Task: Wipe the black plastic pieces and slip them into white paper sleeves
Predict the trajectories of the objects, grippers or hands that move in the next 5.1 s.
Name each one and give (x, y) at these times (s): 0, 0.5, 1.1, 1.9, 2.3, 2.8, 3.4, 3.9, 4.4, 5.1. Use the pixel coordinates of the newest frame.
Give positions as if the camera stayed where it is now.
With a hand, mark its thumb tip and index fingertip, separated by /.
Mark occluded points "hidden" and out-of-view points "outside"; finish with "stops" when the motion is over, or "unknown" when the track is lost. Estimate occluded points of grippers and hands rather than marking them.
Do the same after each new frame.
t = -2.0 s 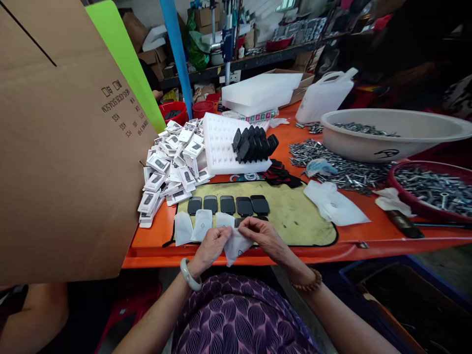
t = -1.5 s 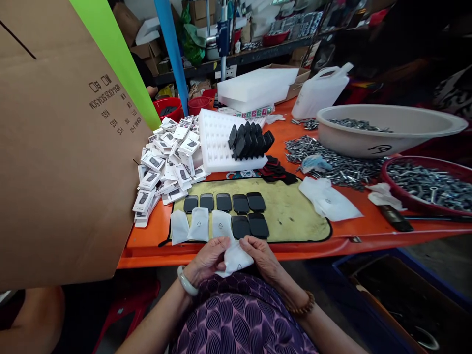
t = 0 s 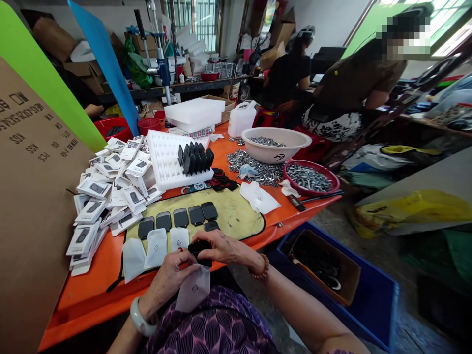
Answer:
white paper sleeve: (194, 287) (178, 283) (168, 277) (168, 284) (169, 280) (180, 254) (196, 238) stops
white paper sleeve: hidden hidden hidden hidden hidden hidden hidden hidden (262, 200) (195, 249)
black plastic piece: (201, 252) (189, 245) (173, 238) (168, 245) (170, 244) (181, 254) (197, 239) hidden hidden hidden
left hand: (198, 264)/(195, 271) (190, 248)/(182, 253) (184, 241)/(174, 247) (184, 259)/(173, 264) (183, 250)/(175, 259) (185, 248)/(180, 257) (185, 241)/(179, 238) (184, 245)/(180, 243) (187, 245)/(183, 243) (189, 233)/(196, 238)
right hand: (201, 257)/(191, 250) (205, 245)/(205, 233) (196, 253)/(201, 257) (201, 253)/(206, 257) (200, 254)/(206, 258) (204, 247)/(208, 252) (200, 231)/(202, 227) (244, 207)/(244, 209) (261, 201)/(260, 202) (196, 247)/(196, 242)

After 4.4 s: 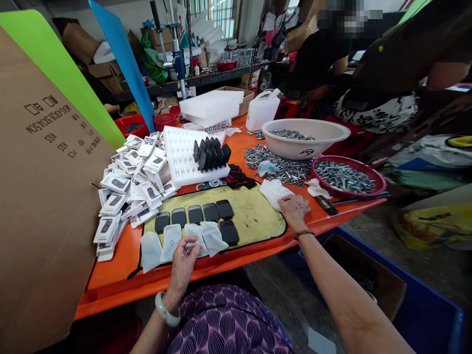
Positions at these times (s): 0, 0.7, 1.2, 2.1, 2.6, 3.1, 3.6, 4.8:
white paper sleeve: (284, 200) (212, 248) (213, 274) (213, 280) (211, 275) (214, 265) (210, 261) (199, 250)
black plastic piece: (229, 232) (229, 232) (229, 232) (228, 231) (231, 229) (220, 248) (210, 239) hidden
left hand: (201, 244)/(197, 241) (204, 232)/(211, 237) (211, 246)/(212, 252) (216, 267)/(215, 273) (215, 262)/(215, 267) (218, 260)/(213, 264) (209, 246)/(206, 252) (165, 248)/(163, 247)
right hand: (282, 201)/(282, 202) (211, 247)/(211, 241) (212, 249)/(220, 260) (231, 238)/(224, 221) (232, 229)/(237, 224) (220, 249)/(218, 242) (222, 256)/(227, 256) (192, 246)/(197, 235)

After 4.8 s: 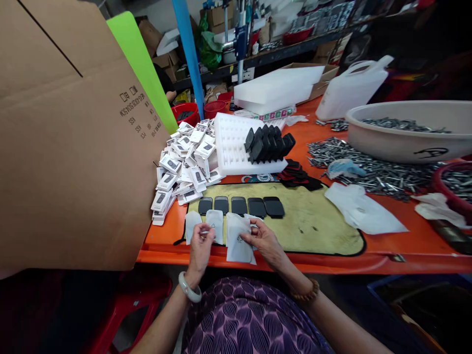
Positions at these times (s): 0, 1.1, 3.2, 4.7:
white sleeve with black piece inside: (215, 224) (203, 229) hidden hidden
white sleeve with black piece inside: (229, 226) (229, 226) (229, 226) (213, 237)
white paper sleeve: (267, 229) (267, 229) (225, 226) (215, 259)
white paper sleeve: (240, 240) (255, 228) stops
left hand: (212, 228)/(208, 227) (187, 226)/(188, 223) (105, 266)/(101, 265) (210, 243)/(212, 233)
right hand: (240, 234)/(244, 225) (199, 221)/(201, 216) (234, 229)/(235, 215) (219, 243)/(219, 229)

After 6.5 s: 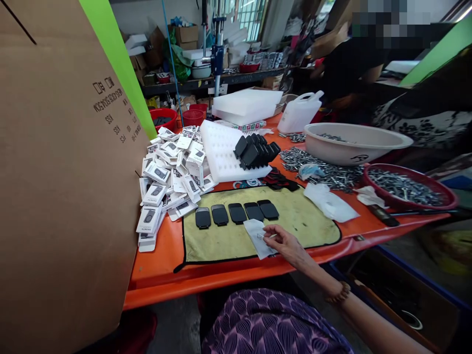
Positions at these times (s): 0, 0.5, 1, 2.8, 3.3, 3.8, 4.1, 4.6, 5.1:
white paper sleeve: hidden hidden hidden hidden hidden hidden (311, 210) (281, 252) (259, 250)
right hand: (263, 237)/(263, 232) (261, 239)/(265, 232) (258, 240)/(266, 238) (245, 254)/(243, 247) (330, 198)/(324, 201) (341, 204)/(336, 207) (329, 219)/(323, 223) (282, 234)/(279, 222) (258, 229)/(255, 235)

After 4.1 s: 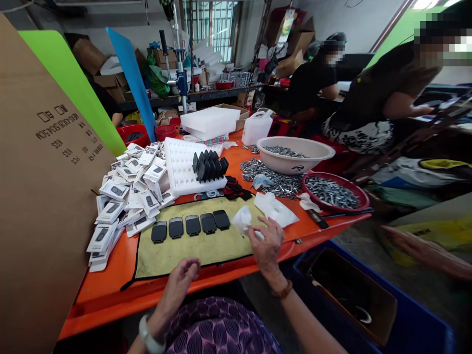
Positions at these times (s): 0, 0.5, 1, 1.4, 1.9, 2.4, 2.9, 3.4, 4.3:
white paper sleeve: (242, 219) (204, 259) (187, 259) (175, 261) (176, 272) (148, 281) (148, 272) (148, 274) (171, 271)
white paper sleeve: hidden hidden hidden (211, 245) (198, 285) (184, 265) (180, 239) (183, 246) (203, 275)
black plastic piece: (159, 232) (159, 232) (159, 232) (159, 232) (159, 232) (159, 232) (158, 234) (160, 234) (173, 248)
left hand: (196, 263)/(200, 262) (197, 241)/(198, 245) (181, 244)/(183, 248) (176, 248)/(174, 253) (178, 251)/(178, 261) (154, 267)/(147, 276) (147, 267)/(150, 265) (149, 266)/(152, 266) (175, 255)/(170, 260)
right hand: (254, 227)/(251, 231) (207, 243)/(210, 232) (189, 240)/(192, 245) (201, 230)/(209, 230) (179, 255)/(187, 262) (172, 257)/(176, 249) (159, 241)/(161, 225) (161, 232)/(166, 229) (178, 254)/(175, 243)

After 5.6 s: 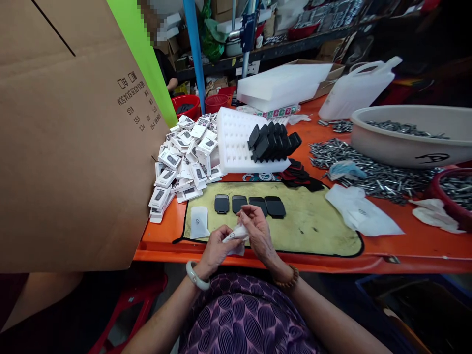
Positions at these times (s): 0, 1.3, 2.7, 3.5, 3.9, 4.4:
white paper sleeve: (237, 237) (238, 259) (218, 241) (237, 244) (249, 252) (251, 273)
black plastic piece: (221, 204) (221, 204) (221, 205) (239, 226) (248, 226) (249, 240)
left hand: (243, 239)/(233, 240) (228, 233)/(224, 241) (216, 241)/(219, 242) (240, 237)/(234, 242) (248, 250)/(242, 252) (249, 248)/(241, 251)
right hand: (241, 213)/(242, 209) (240, 230)/(243, 236) (222, 207)/(219, 198) (238, 225)/(240, 215) (250, 222)/(253, 215) (247, 242)/(245, 236)

